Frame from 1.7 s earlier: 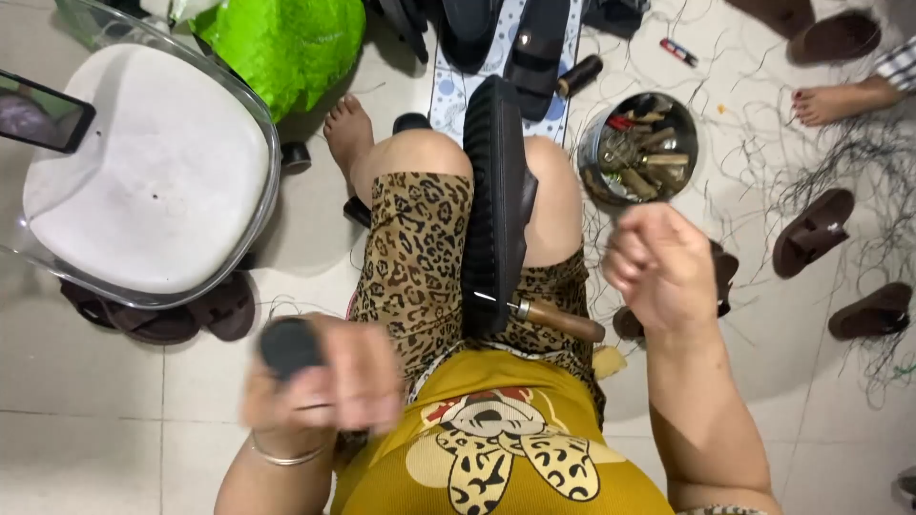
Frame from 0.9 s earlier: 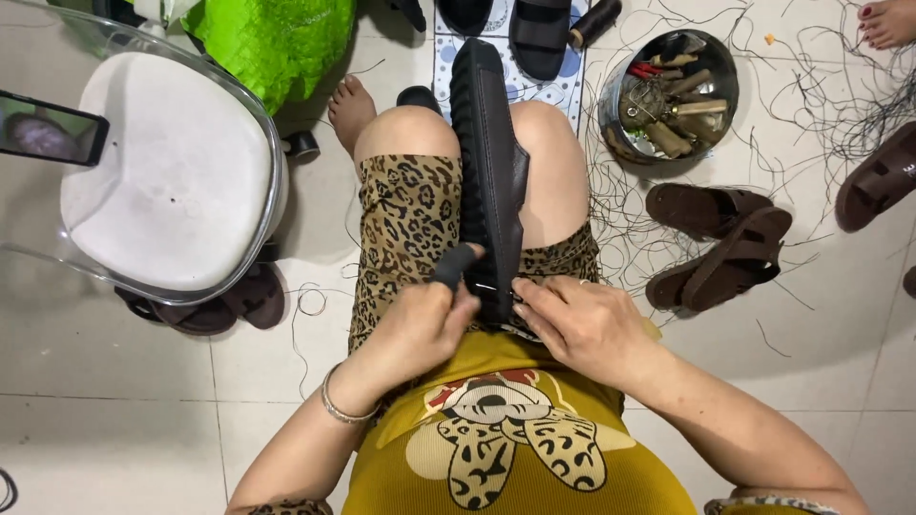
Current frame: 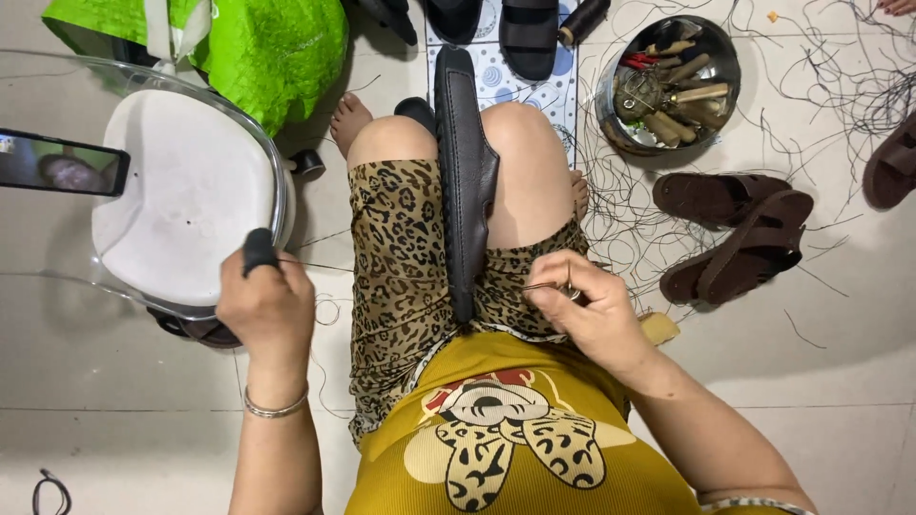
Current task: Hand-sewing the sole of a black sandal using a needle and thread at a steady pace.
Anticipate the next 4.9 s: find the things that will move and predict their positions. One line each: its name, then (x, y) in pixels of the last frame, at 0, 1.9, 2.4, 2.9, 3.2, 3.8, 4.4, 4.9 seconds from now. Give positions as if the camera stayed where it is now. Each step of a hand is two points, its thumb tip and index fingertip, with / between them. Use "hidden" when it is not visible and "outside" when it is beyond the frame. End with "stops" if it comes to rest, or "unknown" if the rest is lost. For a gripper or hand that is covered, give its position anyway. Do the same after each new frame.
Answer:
black sandal with stitched sole: (464, 183) (464, 183) (464, 183) (464, 183) (464, 183) (440, 176) stops
wooden-handled sewing awl: (570, 292) outside outside (844, 275) (639, 266) (503, 287) (501, 288) (458, 289)
black sewing thread: (332, 269) (236, 271) (827, 244) hidden hidden hidden hidden hidden
left hand: (275, 250)/(276, 267) (126, 278)/(116, 269) unknown
right hand: (534, 292)/(531, 292) outside (895, 241)/(904, 235) (807, 244)/(822, 222) (624, 274)/(620, 240) (520, 315)/(483, 298) (548, 328)/(502, 289) (501, 309)/(498, 288)

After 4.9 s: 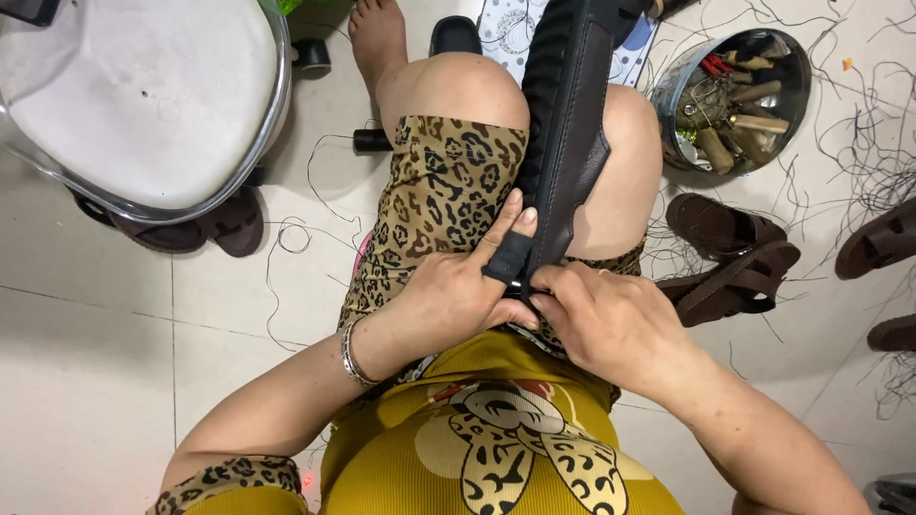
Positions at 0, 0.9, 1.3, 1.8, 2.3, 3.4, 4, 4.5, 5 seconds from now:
black sandal with stitched sole: (564, 143) (554, 173) (549, 174) (544, 181) (537, 181) (528, 192) (527, 196) (538, 189) (540, 190)
wooden-handled sewing awl: (561, 293) (712, 361) (631, 330) (569, 320) (599, 365) (561, 315) (709, 306) (667, 323) (569, 328)
black sewing thread: hidden (636, 340) (580, 311) (532, 304) (550, 327) (525, 291) (627, 281) (589, 299) (532, 304)
left hand: (534, 321)/(520, 209) (515, 325)/(503, 231) (533, 322)/(507, 229) (506, 316)/(503, 229) (501, 322)/(490, 229) (505, 326)/(489, 232) (503, 330)/(495, 240) (542, 316)/(510, 307) (511, 315)/(507, 293)
right hand: (547, 297)/(554, 276) (684, 374)/(667, 304) (609, 332)/(603, 340) (551, 312)/(548, 299) (542, 381)/(541, 333) (542, 306)/(533, 296) (679, 273)/(685, 275) (637, 294)/(638, 282) (548, 315)/(541, 305)

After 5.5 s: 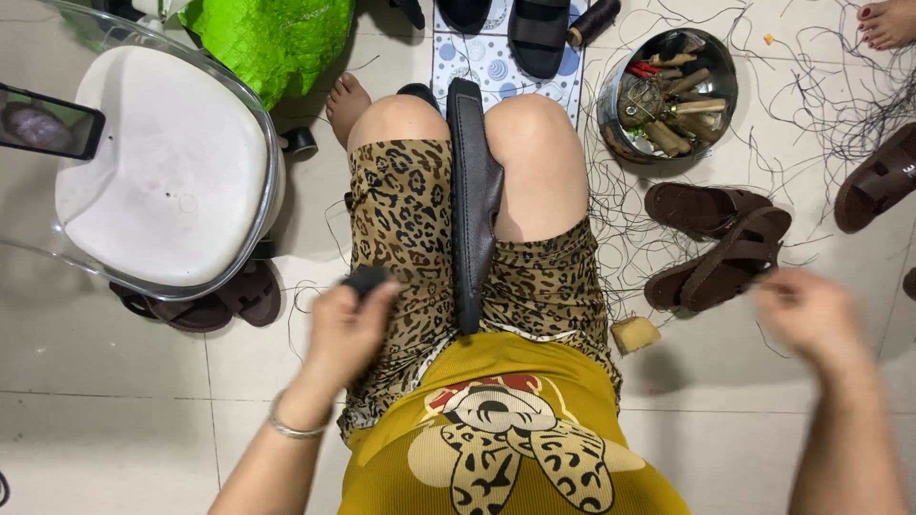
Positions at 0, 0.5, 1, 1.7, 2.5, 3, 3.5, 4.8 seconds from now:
black sandal with stitched sole: (472, 205) (472, 205) (472, 205) (471, 193) (463, 195) (450, 211) (450, 200) (471, 209)
wooden-handled sewing awl: (794, 303) (802, 303) (622, 304) (534, 305) (507, 301) (514, 315) (505, 298) (559, 310)
black sewing thread: (630, 296) (629, 292) (268, 338) hidden hidden (420, 334) (401, 288) (419, 301)
black thread spool with red core: (344, 200) (344, 200) (314, 252) (313, 266) stops
left hand: (386, 289)/(392, 288) (114, 382)/(109, 393) (139, 363)/(124, 354) (474, 328)/(453, 243) (451, 303)/(431, 283) (412, 352)/(393, 360) (367, 307)/(371, 289) (353, 289)/(348, 262)
right hand: (769, 302)/(770, 291) (787, 278)/(787, 271) (598, 301)/(573, 265) (534, 324)/(494, 288) (492, 306)/(488, 282) (519, 339)/(506, 336) (493, 305)/(490, 279) (529, 307)/(522, 314)

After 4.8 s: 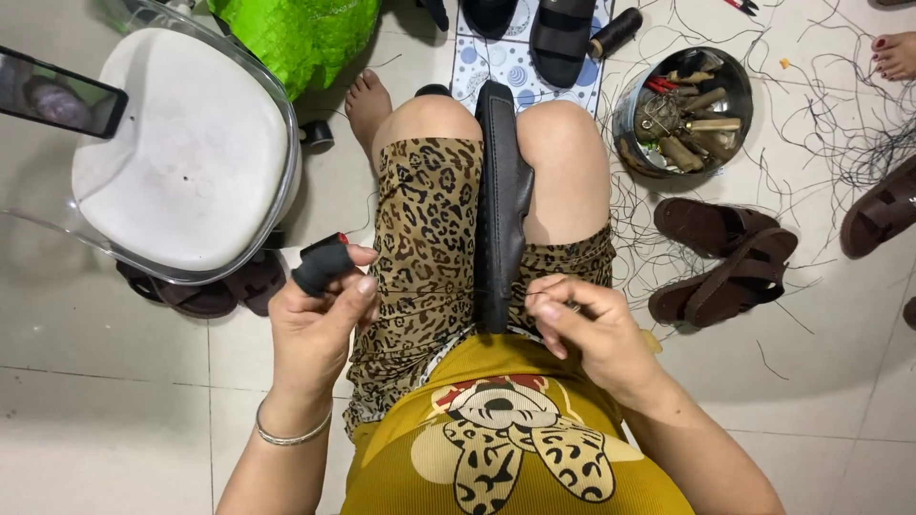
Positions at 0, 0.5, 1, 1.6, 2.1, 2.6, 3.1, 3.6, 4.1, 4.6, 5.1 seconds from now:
black sandal with stitched sole: (499, 206) (499, 206) (499, 206) (487, 198) (488, 193) (493, 198) (491, 202) (488, 200) (482, 200) (487, 204) (490, 206)
wooden-handled sewing awl: (575, 310) hidden hidden (555, 298) (554, 295) (533, 292) (673, 315) (586, 306) (636, 284) (550, 312) (563, 318)
black sewing thread: (437, 296) (653, 316) (647, 324) hidden hidden (459, 290) (531, 300) (525, 297) (540, 282) (511, 303) (513, 307)
left hand: (371, 281)/(366, 254) (395, 297)/(403, 280) (230, 253)/(231, 239) (484, 331)/(469, 237) (498, 323)/(476, 242) (440, 336)/(457, 305) (452, 294)/(459, 268) (516, 338)/(467, 237) (435, 307)/(431, 271) (522, 341)/(472, 253) (504, 323)/(462, 245)

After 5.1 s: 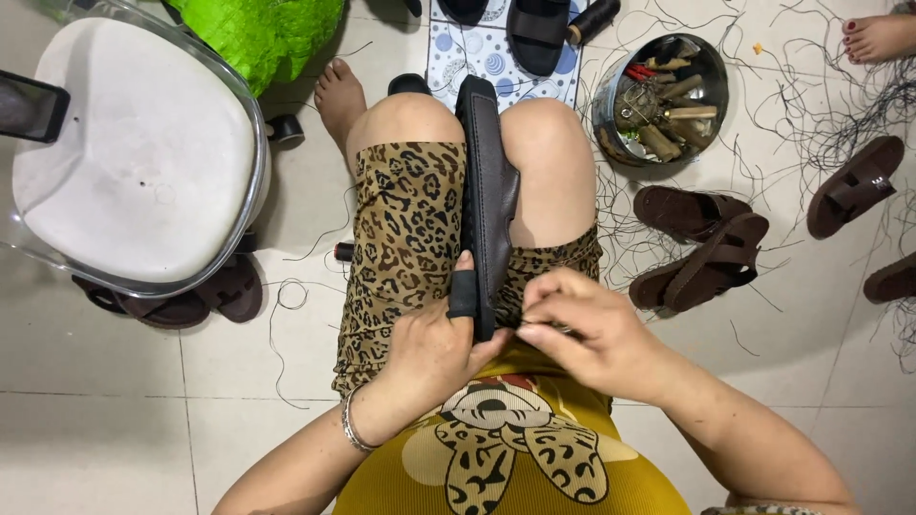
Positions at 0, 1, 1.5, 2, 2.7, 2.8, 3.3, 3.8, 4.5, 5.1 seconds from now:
wooden-handled sewing awl: (567, 328) (561, 364) (558, 382) (541, 315) (619, 276) (563, 304) (553, 300) (523, 300) (570, 311) (558, 317)
black sewing thread: (515, 318) (497, 328) (488, 334) (397, 239) (391, 268) (466, 299) (461, 303) (457, 308) (436, 289) (504, 324)
left hand: (503, 329)/(459, 250) (493, 346)/(449, 260) (421, 282)/(449, 265) (267, 170)/(306, 167) (300, 223)/(288, 201) (461, 321)/(447, 244) (483, 337)/(462, 247) (432, 333)/(440, 306) (398, 281)/(385, 247) (496, 382)/(485, 383)

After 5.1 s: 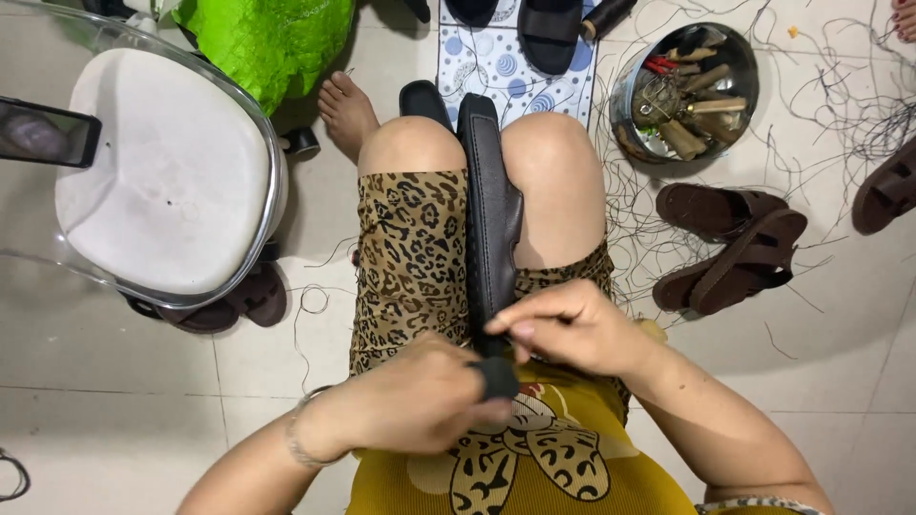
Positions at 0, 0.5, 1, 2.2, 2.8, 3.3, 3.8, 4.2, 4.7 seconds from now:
wooden-handled sewing awl: (551, 332) (867, 205) (546, 347) (557, 309) (520, 303) (617, 293) (547, 306) (839, 215) (541, 348)
black sewing thread: (494, 340) (634, 260) (552, 239) hidden (448, 311) (529, 294) (507, 303) (618, 266) (389, 272)
left hand: (487, 397)/(476, 399) (425, 366)/(403, 387) (287, 168)/(327, 167) (490, 342)/(466, 254) (428, 336)/(436, 328) (463, 321)/(440, 246) (465, 332)/(449, 275) (339, 274)/(351, 263) (206, 173)/(244, 203)
right hand: (517, 334)/(496, 330) (841, 167)/(852, 150) (510, 353)/(506, 354) (569, 335)/(511, 296) (512, 313)/(502, 286) (594, 318)/(574, 295) (546, 287)/(538, 272) (801, 193)/(813, 181) (517, 351)/(509, 350)

